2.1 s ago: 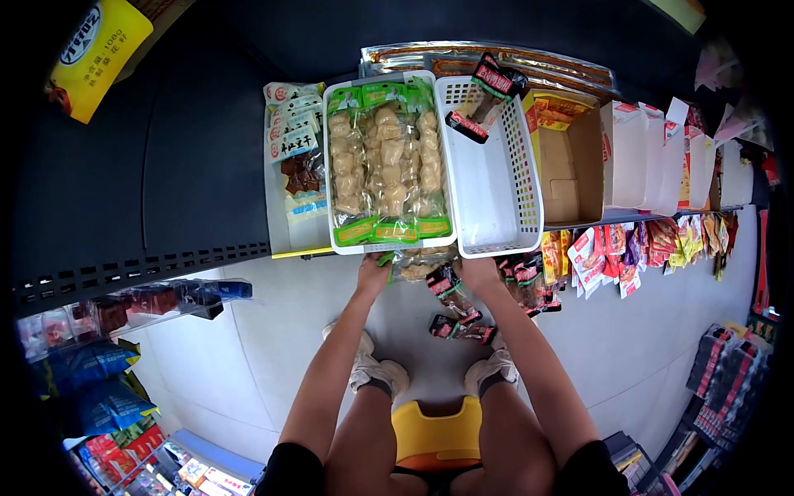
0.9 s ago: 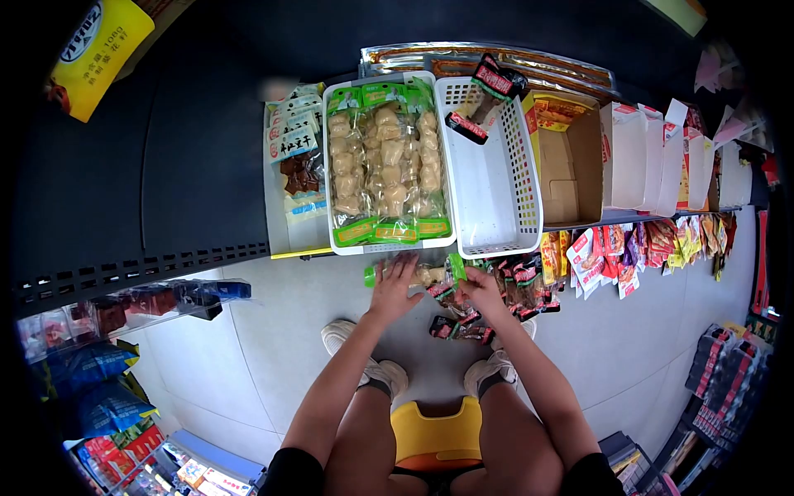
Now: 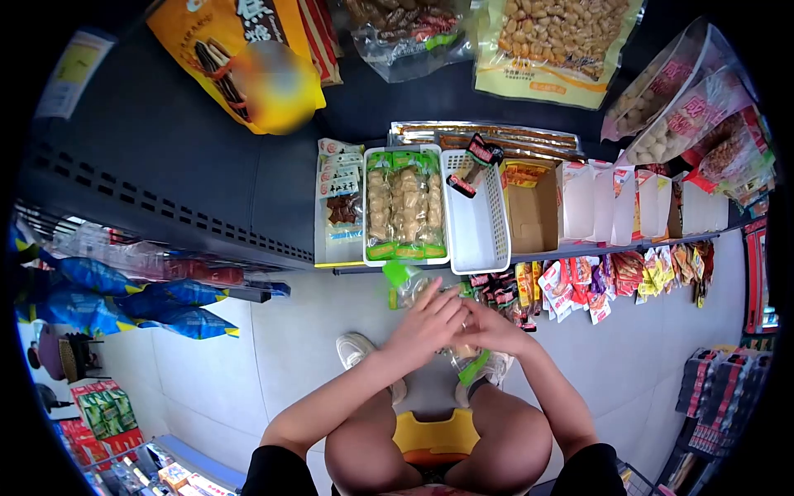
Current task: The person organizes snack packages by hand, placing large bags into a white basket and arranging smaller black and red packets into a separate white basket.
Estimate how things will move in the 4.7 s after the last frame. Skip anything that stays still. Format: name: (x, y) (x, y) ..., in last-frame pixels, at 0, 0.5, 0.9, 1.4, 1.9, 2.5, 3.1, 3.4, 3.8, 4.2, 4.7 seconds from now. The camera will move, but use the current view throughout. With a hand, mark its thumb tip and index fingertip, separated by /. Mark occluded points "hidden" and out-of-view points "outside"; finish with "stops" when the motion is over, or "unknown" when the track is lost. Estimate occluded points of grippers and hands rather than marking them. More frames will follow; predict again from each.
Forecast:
green-edged clear snack bag: (437, 322) (441, 233) (427, 275) (435, 286) (414, 291) (385, 260) (382, 206) stops
left hand: (441, 326)/(462, 308) (474, 260)/(424, 217) (422, 254)/(406, 232) (429, 257)/(417, 226) (402, 249)/(389, 234) (372, 220)/(357, 208) (385, 175)/(360, 158) (388, 178)/(371, 160) (399, 199)/(385, 178) (405, 209)/(396, 186) (409, 211)/(398, 186)
right hand: (452, 340)/(446, 309) (456, 299)/(467, 266) (457, 348)/(455, 303) (451, 352)/(445, 320) (424, 338)/(427, 323) (405, 303)/(409, 273) (403, 244)/(403, 226) (404, 245)/(402, 223) (407, 249)/(407, 221) (408, 248)/(412, 220) (414, 250)/(415, 222)

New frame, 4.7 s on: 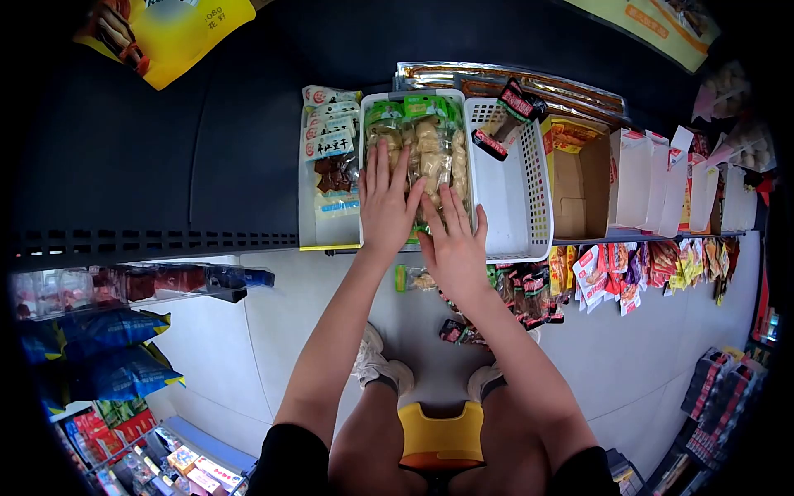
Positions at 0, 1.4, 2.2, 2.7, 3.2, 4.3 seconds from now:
green-edged clear snack bag: (428, 279) (437, 276) (434, 273) (423, 292) (429, 320) (474, 327)
left hand: (422, 179)/(406, 145) (412, 281)/(396, 274) (395, 274)/(396, 272) (380, 283)/(383, 284) (367, 293)/(369, 287) (344, 317)/(359, 278)
right hand: (428, 234)/(431, 195) (480, 282)/(476, 261) (479, 276)/(477, 265) (475, 298)/(475, 291) (491, 332)/(491, 326) (581, 283)/(592, 241)

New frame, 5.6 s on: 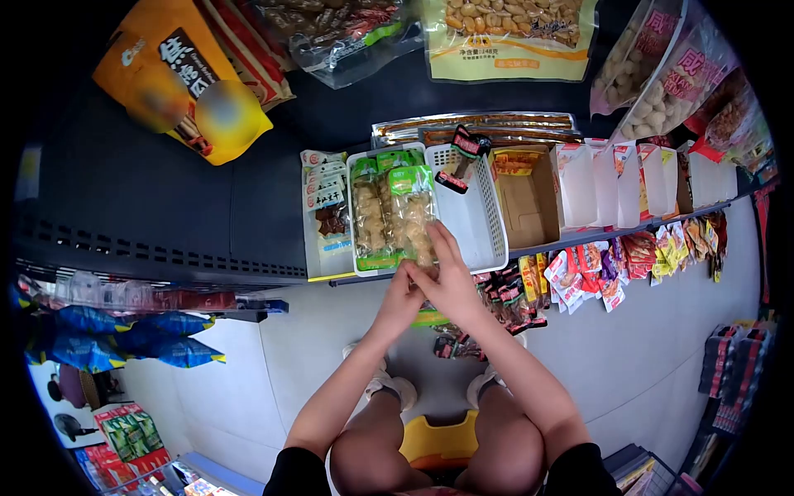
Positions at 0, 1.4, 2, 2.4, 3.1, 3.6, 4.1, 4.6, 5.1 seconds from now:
green-edged clear snack bag: (418, 238) (416, 190) (420, 196) stops
left hand: (424, 277)/(422, 263) (426, 237)/(410, 212) (422, 239)/(405, 210) (424, 239)/(408, 212) (429, 242)/(412, 211) (427, 244)/(408, 212) (449, 232)/(432, 210) (449, 234)/(438, 207) (444, 238)/(433, 209)
right hand: (414, 265)/(434, 222) (414, 203)/(422, 174) (409, 191)/(419, 158) (412, 187)/(415, 157) (413, 181)/(418, 160) (415, 200)/(424, 172) (491, 240)/(498, 213) (506, 243)/(503, 207) (502, 242)/(497, 208)

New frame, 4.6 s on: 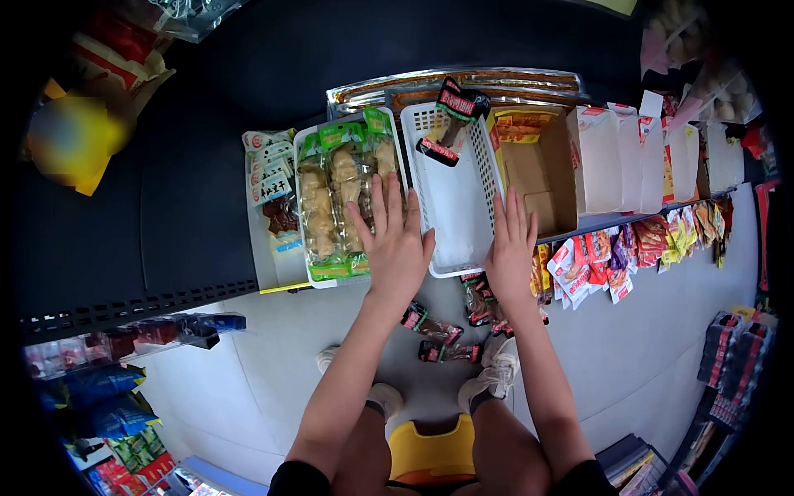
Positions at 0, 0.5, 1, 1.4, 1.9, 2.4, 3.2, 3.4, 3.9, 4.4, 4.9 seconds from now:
left hand: (427, 231)/(411, 194) (421, 235)/(404, 197) (423, 231)/(406, 196) (331, 372)/(302, 349) (362, 453)/(367, 451) (362, 455)/(365, 453) (393, 437)/(396, 439) (400, 446)/(402, 447) (335, 444)/(329, 436) outside (502, 357)/(474, 328)
right hand: (505, 238)/(501, 192) (499, 236)/(492, 193) (492, 229)/(495, 194) (557, 377)/(573, 357) unknown

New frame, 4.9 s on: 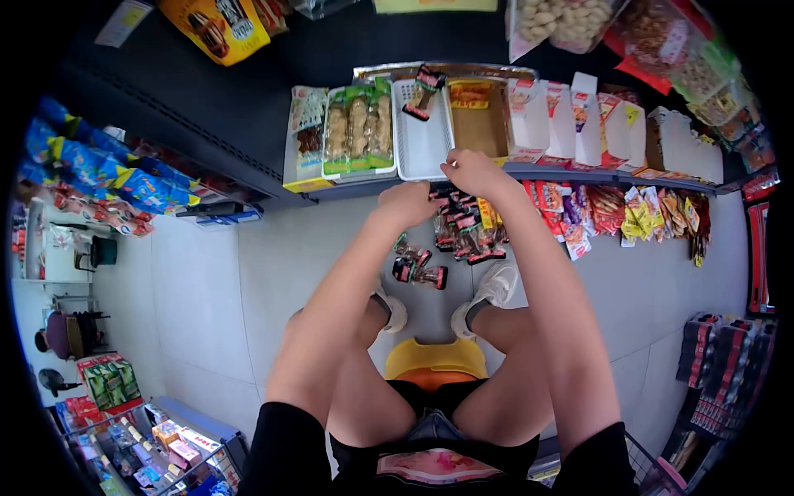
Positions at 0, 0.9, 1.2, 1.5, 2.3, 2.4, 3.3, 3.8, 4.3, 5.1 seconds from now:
black and red snack packet: (419, 274) (420, 273) (419, 272) (417, 279) (410, 249) (412, 225) (410, 136) (423, 91) (462, 106) (454, 103)
left hand: (438, 202)/(422, 190) (407, 271)/(408, 284) (411, 271)/(413, 279) (414, 276)/(421, 280) (417, 244)/(415, 244) (416, 225)/(416, 222) (420, 157)/(419, 144) (432, 109)/(430, 104) (469, 123)/(465, 120) (454, 118)/(450, 119)
right hand: (443, 167)/(450, 165) (436, 266)/(443, 258) (437, 273)/(442, 261) (436, 281)/(438, 273) (434, 264)/(433, 261) (431, 235)/(435, 225) (421, 114)/(422, 117) (434, 77)/(433, 82) (470, 91)/(470, 96) (457, 96)/(463, 97)

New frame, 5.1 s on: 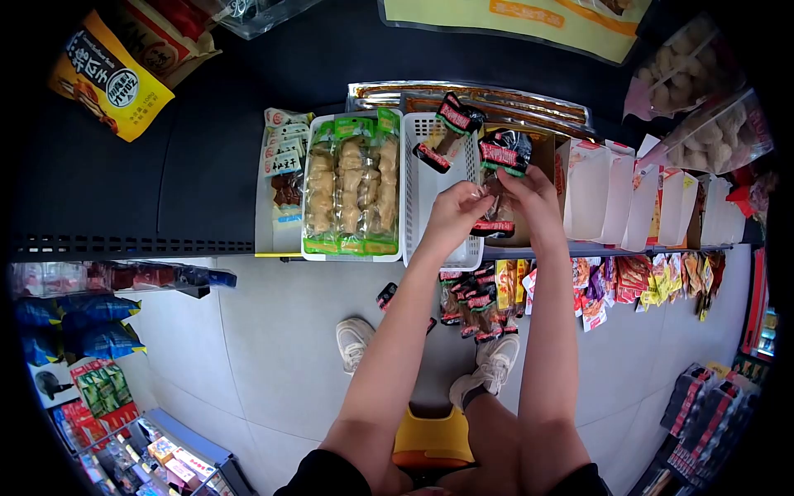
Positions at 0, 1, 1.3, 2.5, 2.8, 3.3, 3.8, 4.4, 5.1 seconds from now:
black and red snack packet: (499, 184) (435, 144) (436, 142) (428, 139) stops
left hand: (491, 196)/(485, 195) (422, 169)/(412, 143) (429, 167)/(420, 136) (435, 158)/(421, 158) (443, 159)/(433, 153) (450, 161)/(432, 152) (456, 170)/(436, 152) (432, 190)/(433, 177) (406, 321)/(394, 317)
right hand: (504, 171)/(510, 166) (445, 169)/(452, 150) (444, 166)/(452, 144) (458, 114)/(462, 90) (457, 113)/(457, 95) (462, 111)/(447, 99) (470, 120)/(462, 88) (475, 232)/(479, 214) (416, 317)/(417, 297)

